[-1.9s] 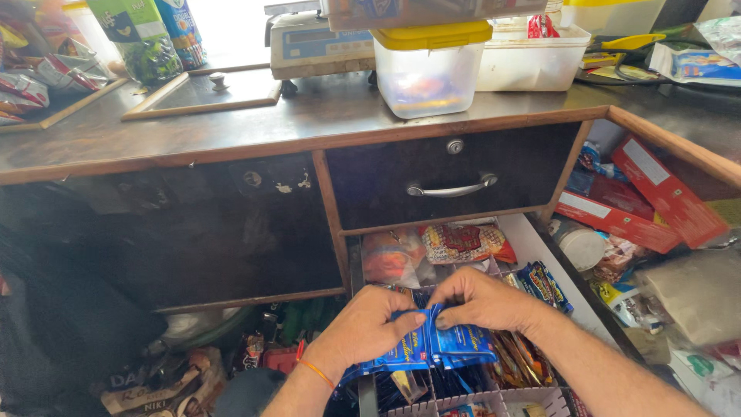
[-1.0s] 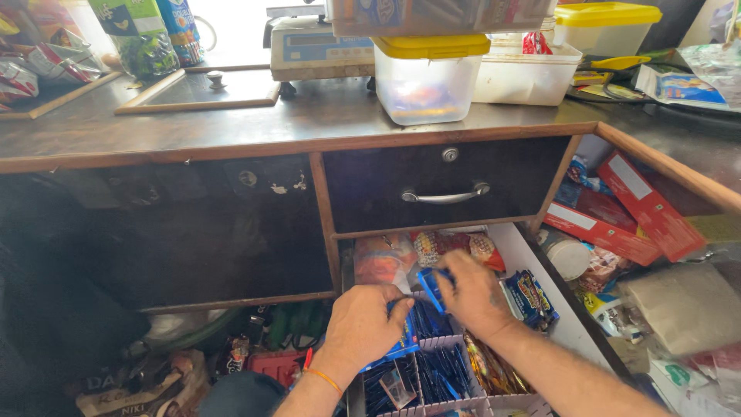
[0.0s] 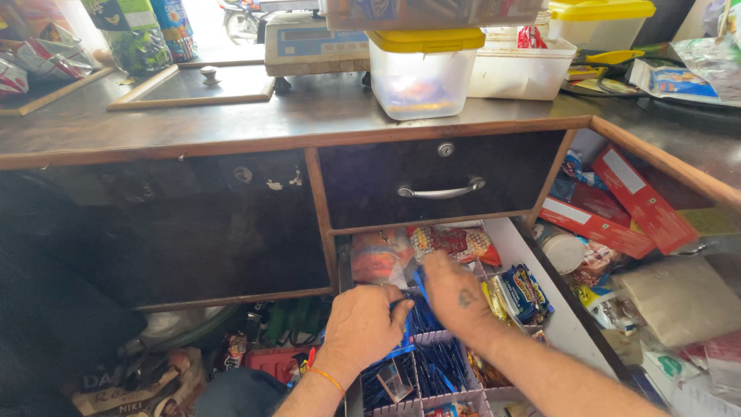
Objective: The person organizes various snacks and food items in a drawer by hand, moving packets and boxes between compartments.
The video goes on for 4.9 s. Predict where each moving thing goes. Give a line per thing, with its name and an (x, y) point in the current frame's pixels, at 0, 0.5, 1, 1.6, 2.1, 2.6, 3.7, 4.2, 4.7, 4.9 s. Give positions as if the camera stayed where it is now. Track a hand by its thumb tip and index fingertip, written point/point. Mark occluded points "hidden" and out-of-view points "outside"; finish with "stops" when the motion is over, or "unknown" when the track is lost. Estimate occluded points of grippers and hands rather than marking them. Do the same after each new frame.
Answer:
strip of blue sachets: (396, 343) (396, 342) (398, 342) (399, 343) (400, 343) (400, 341) (401, 337) (375, 320) (391, 333) (388, 335)
small stack of blue sachets: (424, 290) (424, 295) (424, 297) (428, 301) (423, 301) (420, 310) hidden hidden hidden hidden
left hand: (410, 306)/(402, 306) (410, 306)/(401, 306) (410, 306)/(401, 307) (409, 306)/(401, 306) (410, 306)/(402, 305) (413, 306)/(402, 306) (393, 297)/(384, 282) (381, 307)/(382, 309) (404, 309)/(407, 309) (407, 306)/(403, 311)
right hand: (430, 277)/(430, 266) (436, 324)/(444, 298) (453, 339)/(452, 313) (451, 314)/(449, 307) (421, 311)/(434, 299) (433, 322)/(430, 306) (406, 307)/(393, 294) (435, 299)/(424, 287) (424, 324)/(420, 319) (422, 306)/(434, 318)

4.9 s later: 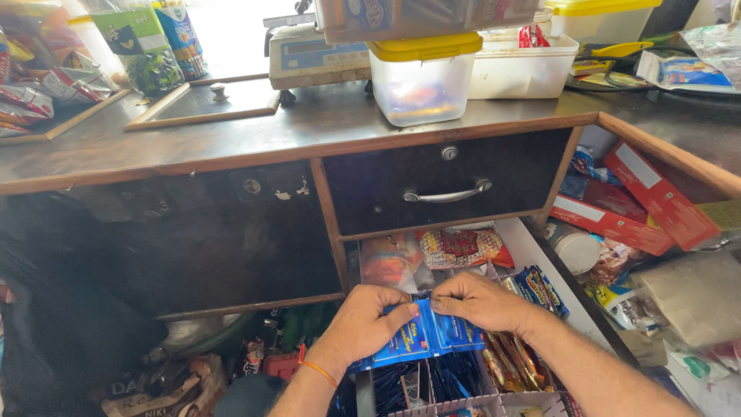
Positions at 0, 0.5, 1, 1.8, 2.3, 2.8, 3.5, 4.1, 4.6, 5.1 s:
strip of blue sachets: (396, 341) (405, 342) (393, 336) (392, 355) (392, 321) (396, 338) (390, 354) (360, 331) (406, 327) (389, 344)
thick stack of blue sachets: (457, 329) (467, 291) (455, 326) (457, 346) (454, 319) (475, 313) (455, 349) (465, 302) (473, 315) (458, 335)
left hand: (414, 310)/(410, 316) (407, 302)/(405, 304) (396, 329)/(397, 321) (413, 333)/(414, 334) (384, 288)/(376, 273) (400, 320)/(405, 317) (409, 335)/(413, 329) (365, 287)/(359, 280) (412, 294)/(404, 280) (408, 322)/(411, 320)
right hand: (431, 311)/(443, 322) (459, 271)/(453, 276) (437, 310)/(434, 309) (433, 334)/(419, 319) (446, 294)/(439, 292) (458, 294)/(455, 290) (434, 337)/(426, 323) (457, 280)/(451, 272) (454, 298)/(452, 292) (445, 320)/(448, 312)

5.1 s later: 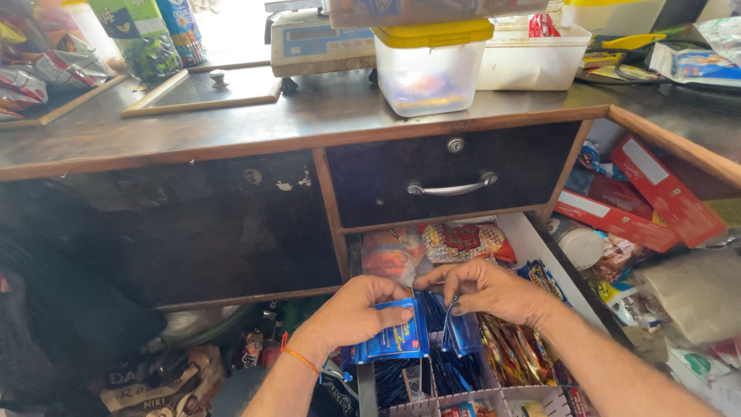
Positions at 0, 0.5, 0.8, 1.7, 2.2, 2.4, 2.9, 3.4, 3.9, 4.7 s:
strip of blue sachets: (391, 337) (389, 324) (374, 320) (418, 326) (422, 327) (420, 327) (423, 324) (417, 320) (417, 323) (388, 309)
thick stack of blue sachets: (461, 329) (451, 315) (464, 267) (443, 258) (445, 256) (445, 258) (437, 263) (433, 264) (438, 262) (464, 285)
left hand: (411, 315)/(413, 313) (393, 296)/(392, 293) (383, 275)/(386, 274) (444, 285)/(432, 276) (444, 282)/(433, 273) (437, 275)/(433, 262) (438, 273)/(424, 264) (426, 263)/(422, 266) (429, 269)/(426, 274) (355, 245)/(380, 244)
right hand: (448, 314)/(451, 305) (440, 296)/(439, 289) (466, 246)/(462, 231) (451, 253)/(444, 234) (445, 270)/(444, 244) (446, 270)/(444, 243) (441, 286)/(433, 252) (437, 302)/(428, 250) (448, 274)/(441, 243) (463, 287)/(469, 261)

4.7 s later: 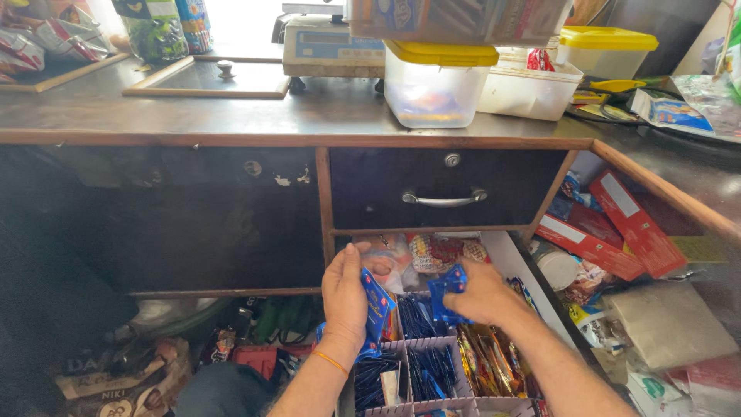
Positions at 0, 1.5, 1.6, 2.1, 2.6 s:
thick stack of blue sachets: (448, 295) (416, 310) (415, 308) (412, 320) hidden
right hand: (447, 296)/(454, 273) (410, 310)/(431, 270) (409, 311)/(428, 265) (426, 319)/(407, 287) (408, 327)/(396, 309)

